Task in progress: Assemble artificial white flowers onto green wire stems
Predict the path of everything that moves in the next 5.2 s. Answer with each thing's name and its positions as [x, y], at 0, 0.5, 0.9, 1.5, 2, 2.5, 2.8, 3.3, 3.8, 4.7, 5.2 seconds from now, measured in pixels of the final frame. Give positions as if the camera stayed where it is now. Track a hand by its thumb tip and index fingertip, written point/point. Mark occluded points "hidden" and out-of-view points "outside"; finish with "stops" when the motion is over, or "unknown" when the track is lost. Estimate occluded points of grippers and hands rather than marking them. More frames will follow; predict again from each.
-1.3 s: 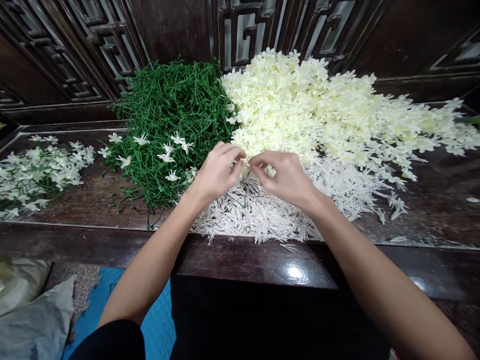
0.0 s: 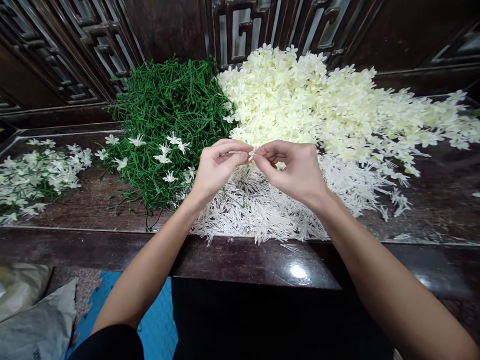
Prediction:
left hand: [247, 155]/[254, 153] [253, 159]/[254, 153] [253, 158]/[255, 151] [253, 156]/[251, 151] [254, 160]/[251, 152] [252, 157]/[247, 151] [252, 160]/[250, 151] [252, 159]/[251, 154] [251, 154]/[248, 149] [251, 156]/[250, 152] [234, 179]/[229, 181]
right hand: [256, 161]/[250, 162] [256, 160]/[247, 163] [256, 160]/[248, 165] [254, 157]/[253, 160] [254, 161]/[247, 166] [245, 162]/[246, 144] [246, 163]/[250, 155] [248, 163]/[248, 157] [253, 160]/[249, 156] [248, 158]/[246, 149] [249, 155]/[255, 158]

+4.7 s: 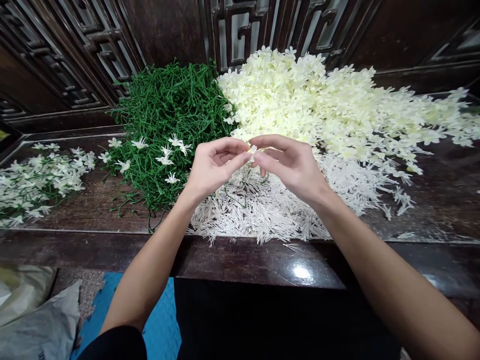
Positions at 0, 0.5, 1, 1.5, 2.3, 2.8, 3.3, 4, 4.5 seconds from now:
green wire stem: hidden hidden [224, 181] [243, 159] [248, 157] [251, 154] [250, 157] [250, 160] [249, 161]
left hand: [252, 157]/[250, 153] [235, 180]/[230, 182] [225, 186]/[223, 189] [240, 158]/[245, 159] [244, 155]/[248, 157] [250, 157]/[253, 164] [249, 156]/[253, 164] [249, 158]/[253, 167] [247, 159]/[253, 169]
right hand: [248, 158]/[247, 149] [249, 156]/[256, 158] [249, 156]/[256, 159] [247, 162]/[249, 161] [251, 158]/[254, 158] [257, 155]/[256, 158] [260, 157]/[251, 159] [261, 159]/[253, 164] [259, 162]/[251, 166]

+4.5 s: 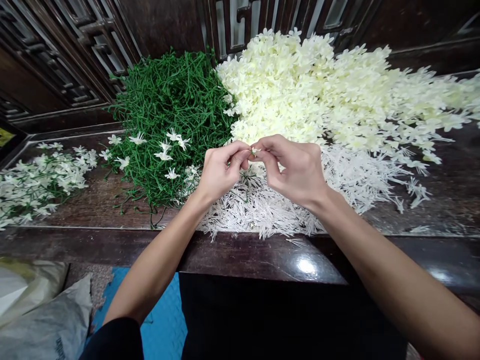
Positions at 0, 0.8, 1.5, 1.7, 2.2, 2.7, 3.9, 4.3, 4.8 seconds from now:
white artificial flower: [255, 150] [262, 143] [259, 146] [258, 148] [257, 148] [262, 143] [259, 138] [226, 119] [275, 126]
green wire stem: [250, 154] [256, 144] [254, 147] [252, 147] [252, 151] [255, 145] [249, 143] [222, 135] [256, 145]
left hand: [248, 152]/[254, 162] [253, 146]/[258, 151] [251, 148]/[254, 150] [249, 150]/[250, 148] [259, 156]/[251, 149] [255, 149]/[257, 154] [245, 142]/[248, 148] [224, 127]/[228, 130] [255, 153]/[252, 138]
right hand: [261, 155]/[253, 159] [265, 145]/[256, 141] [260, 151]/[251, 150] [261, 151]/[250, 151] [253, 154]/[255, 154] [261, 146]/[259, 148] [267, 132]/[262, 123] [245, 170]/[239, 147] [261, 145]/[266, 121]

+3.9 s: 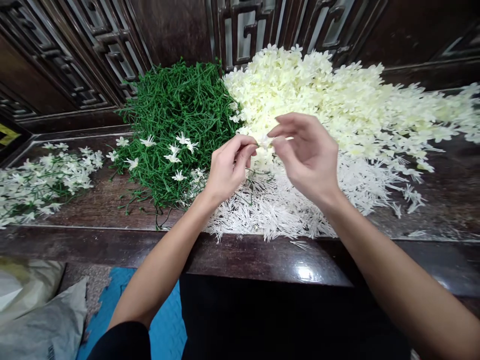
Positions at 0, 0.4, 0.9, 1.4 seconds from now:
white artificial flower: [266, 143] [235, 124] [281, 132] hidden
green wire stem: [257, 147] [230, 139] [263, 149] hidden
left hand: [253, 146]/[255, 152] [233, 131]/[236, 134] [261, 157]/[259, 143] [171, 112]/[171, 107]
right hand: [275, 138]/[270, 129] [253, 172]/[246, 150] [268, 149]/[274, 128] [243, 196]/[248, 191]

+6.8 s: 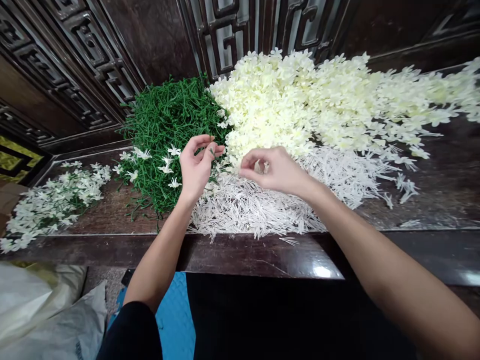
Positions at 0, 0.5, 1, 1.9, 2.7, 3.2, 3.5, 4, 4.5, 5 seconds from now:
white artificial flower: hidden [236, 168] [238, 161] stops
left hand: [215, 145]/[212, 141] [217, 159]/[228, 158] [231, 161]/[233, 158] [237, 162]/[236, 159] [234, 158]/[236, 155] [234, 157]/[237, 154] [233, 156]/[231, 152] [242, 161]/[239, 155] [237, 162]/[227, 148] [240, 163]/[231, 155]
right hand: [236, 174]/[239, 175] [242, 172]/[236, 170] [245, 167]/[242, 163] [237, 165]/[244, 159] [246, 159]/[243, 154] [250, 157]/[245, 152] [246, 161]/[245, 155] [244, 157]/[241, 155] [233, 170]/[233, 146] [232, 170]/[234, 165]

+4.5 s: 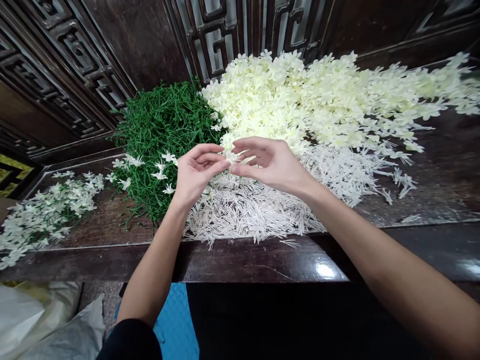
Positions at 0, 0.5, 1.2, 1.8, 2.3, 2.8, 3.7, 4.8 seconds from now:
white artificial flower: [231, 157] [233, 159] [238, 152] [237, 155] [243, 148] [246, 147] [250, 144] [237, 155]
left hand: [232, 164]/[222, 151] [235, 165]/[226, 157] [228, 158]/[227, 154] [235, 163]/[230, 156] [222, 156]/[219, 146] [206, 158]/[217, 151] [220, 157]/[220, 144] [231, 161]/[233, 163]
right hand: [228, 173]/[227, 149] [227, 172]/[229, 167] [238, 155]/[245, 153] [238, 157]/[238, 162] [243, 152]/[242, 155] [244, 151]/[243, 153] [244, 148]/[246, 150] [233, 161]/[236, 160]

